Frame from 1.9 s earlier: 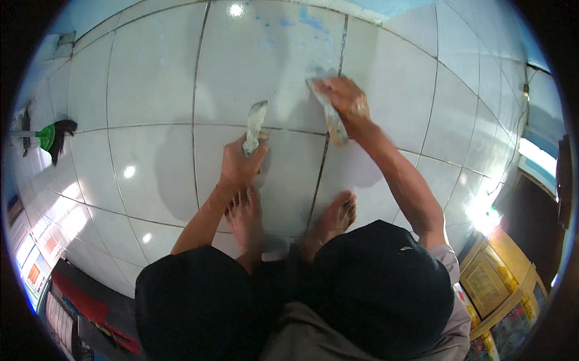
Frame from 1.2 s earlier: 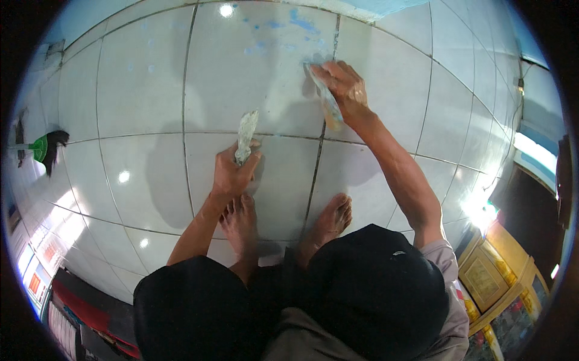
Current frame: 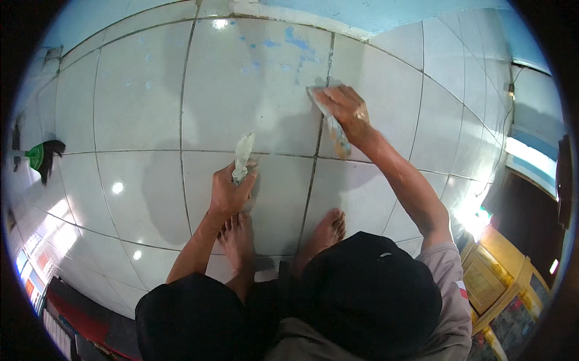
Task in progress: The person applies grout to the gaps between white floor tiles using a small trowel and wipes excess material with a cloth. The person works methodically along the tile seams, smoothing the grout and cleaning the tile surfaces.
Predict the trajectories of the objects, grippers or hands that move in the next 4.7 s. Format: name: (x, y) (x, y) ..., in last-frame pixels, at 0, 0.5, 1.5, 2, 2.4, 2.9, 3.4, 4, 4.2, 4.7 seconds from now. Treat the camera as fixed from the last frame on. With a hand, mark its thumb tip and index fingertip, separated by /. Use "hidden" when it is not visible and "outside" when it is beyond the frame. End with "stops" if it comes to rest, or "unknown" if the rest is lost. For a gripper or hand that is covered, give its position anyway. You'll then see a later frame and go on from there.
putty knife with wooden handle: (332, 124) (333, 90) (320, 101) (338, 56) (384, 35) (355, 47) (361, 48) (360, 45) (342, 41) (345, 32)
putty knife crusted with white filler: (242, 162) (243, 153) (241, 153) (187, 135) (181, 99) (162, 106) (166, 106) (169, 104) (169, 106) (172, 103)
left hand: (252, 171)/(253, 162) (254, 167)/(254, 159) (253, 167)/(252, 160) (200, 149)/(192, 134) (177, 116)/(168, 97) (167, 120)/(154, 111) (168, 120)/(155, 111) stops
right hand: (327, 101)/(315, 87) (330, 80)/(316, 64) (320, 82)/(310, 68) (323, 60)/(321, 52) (356, 43)/(357, 50) (328, 49)/(328, 59) (330, 44)/(329, 55) (327, 42)/(326, 53) (318, 41)/(318, 53) (318, 32)/(318, 45)

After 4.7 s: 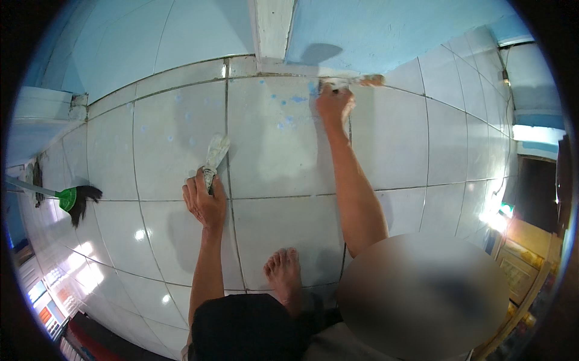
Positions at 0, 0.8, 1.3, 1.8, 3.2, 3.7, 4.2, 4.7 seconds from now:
putty knife with wooden handle: (351, 82) (363, 86) (336, 84) (355, 88) (351, 85) (333, 81) (360, 85) (347, 84)
right hand: (329, 87)/(331, 98) (330, 92)/(336, 97) (319, 95)/(325, 104) (330, 95)/(331, 103) (323, 89)/(324, 100) (309, 87)/(310, 97) (334, 90)/(334, 99) (321, 95)/(328, 102)

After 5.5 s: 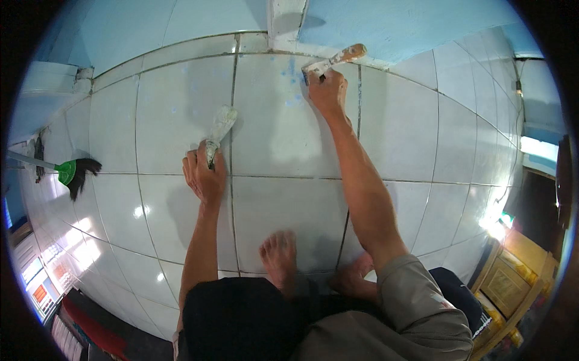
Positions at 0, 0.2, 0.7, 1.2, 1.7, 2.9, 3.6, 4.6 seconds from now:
putty knife with wooden handle: (333, 60) (365, 68) (324, 58) (375, 72) (382, 70) (349, 77) (375, 88) (339, 115)
right hand: (316, 74)/(320, 81) (331, 76)/(331, 85) (308, 73)/(313, 83) (342, 78)/(345, 89) (351, 81)/(353, 87) (330, 91)/(334, 98) (352, 99)/(350, 104) (322, 127)/(324, 134)

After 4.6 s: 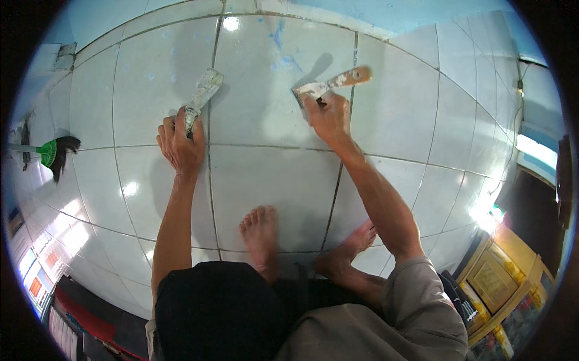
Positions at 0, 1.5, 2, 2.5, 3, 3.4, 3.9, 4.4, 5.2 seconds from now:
putty knife with wooden handle: (331, 84) (306, 126) (295, 118) (333, 138) (328, 119) (343, 117) (309, 126) (305, 143) (327, 134)
putty knife crusted with white filler: (198, 101) (203, 101) (206, 94) (196, 95) (183, 98) (189, 109) (236, 110) (237, 106) (155, 122)
left hand: (195, 119)/(184, 106) (201, 118)/(190, 104) (202, 117)/(191, 102) (198, 115)/(184, 105) (190, 116)/(176, 113) (203, 121)/(195, 121) (263, 126)/(262, 132) (259, 128)/(260, 134) (178, 119)/(185, 119)
right hand: (312, 95)/(314, 103) (283, 132)/(284, 134) (269, 126)/(273, 126) (297, 138)/(296, 141) (291, 119)/(291, 123) (312, 116)/(306, 126) (279, 127)/(275, 142) (275, 155)/(277, 168) (332, 142)/(317, 123)

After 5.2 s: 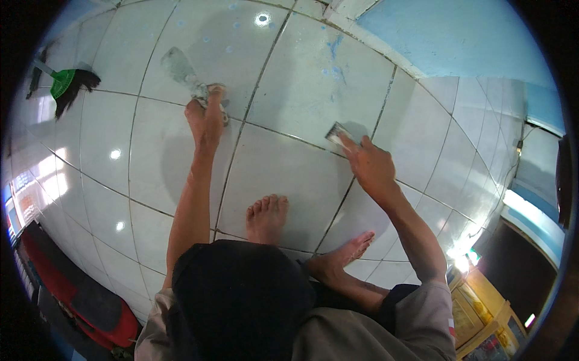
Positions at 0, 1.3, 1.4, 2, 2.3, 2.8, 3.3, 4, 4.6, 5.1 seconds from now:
putty knife with wooden handle: (348, 144) (317, 87) (315, 85) (314, 87) (300, 114) (289, 116) (263, 105) (345, 122) (345, 125) (331, 98)
putty knife crusted with white filler: (194, 85) (202, 87) (201, 87) (208, 87) (209, 85) (211, 82) (207, 85) (193, 94) stops
right hand: (351, 152)/(342, 132) (318, 103)/(314, 85) (315, 95)/(311, 79) (309, 94)/(304, 78) (298, 124)/(294, 104) (286, 125)/(278, 107) (263, 112)/(258, 96) (343, 127)/(341, 112) (341, 129)/(343, 118) (328, 104)/(326, 94)

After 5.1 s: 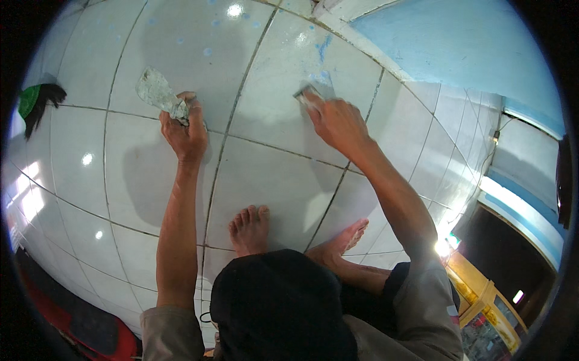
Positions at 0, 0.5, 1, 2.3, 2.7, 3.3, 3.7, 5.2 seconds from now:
putty knife with wooden handle: (317, 104) (306, 79) (296, 79) (323, 141) (353, 133) (371, 122) (376, 113) (378, 77)
right hand: (313, 110)/(311, 99) (304, 85)/(301, 68) (294, 84)/(290, 71) (320, 146)/(313, 127) (345, 137)/(342, 122) (351, 119)/(349, 108) (356, 109)/(352, 97) (356, 77)/(355, 72)

